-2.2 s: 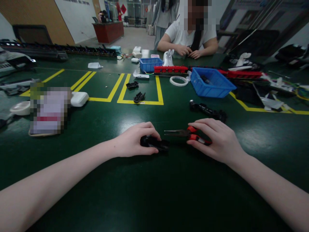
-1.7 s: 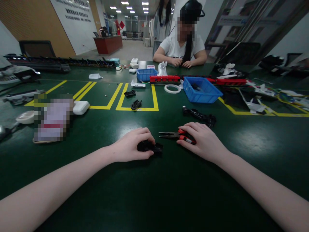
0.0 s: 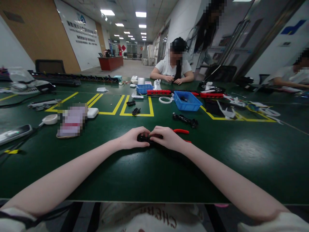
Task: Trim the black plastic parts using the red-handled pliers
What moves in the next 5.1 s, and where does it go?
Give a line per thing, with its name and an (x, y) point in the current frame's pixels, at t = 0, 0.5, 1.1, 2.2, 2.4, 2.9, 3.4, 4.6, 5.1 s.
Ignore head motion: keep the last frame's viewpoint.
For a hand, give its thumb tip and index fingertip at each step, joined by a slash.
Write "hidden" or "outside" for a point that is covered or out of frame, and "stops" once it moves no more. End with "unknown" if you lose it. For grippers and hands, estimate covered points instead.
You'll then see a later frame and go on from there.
red-handled needle-nose pliers: (177, 134) (172, 134) (163, 128) (163, 130) (163, 131) (165, 131) stops
left hand: (150, 145)/(151, 136) (149, 145)/(150, 138) (148, 140)/(148, 135) (147, 138)/(146, 133) (146, 138)/(146, 133) (147, 139)/(147, 133) (146, 139)/(149, 133) (147, 138)/(147, 133) (147, 139)/(150, 132)
right hand: (152, 138)/(150, 137) (179, 143)/(177, 129) (167, 132)/(168, 126) (169, 131)/(167, 125) (166, 133)/(167, 126) (167, 128)/(168, 127) (167, 127)/(169, 128) stops

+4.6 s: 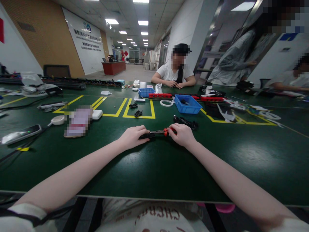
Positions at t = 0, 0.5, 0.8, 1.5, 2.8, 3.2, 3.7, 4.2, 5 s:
right hand: (168, 129)/(169, 130) (169, 128)/(171, 130) (169, 128)/(171, 130) (169, 128)/(170, 130) (170, 128)/(171, 129) (169, 129)/(171, 129) (165, 137)/(168, 129) stops

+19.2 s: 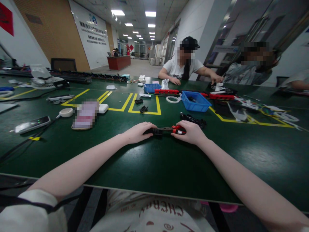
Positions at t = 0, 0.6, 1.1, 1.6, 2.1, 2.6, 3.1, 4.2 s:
red-handled needle-nose pliers: (174, 130) (173, 130) (171, 130) (169, 130) (168, 130) (168, 132) (168, 133) (172, 129)
left hand: (152, 135)/(158, 129) (153, 137)/(160, 128) (154, 139)/(158, 128) (155, 138)/(157, 130) (155, 138)/(157, 130) (156, 140)/(156, 129) (155, 141)/(157, 127) (164, 135)/(162, 130)
right hand: (172, 134)/(176, 128) (172, 135)/(175, 128) (170, 135)/(173, 128) (171, 134)/(171, 128) (171, 133)/(170, 127) (170, 134)/(170, 130) (169, 137)/(169, 132) (175, 133)/(171, 128)

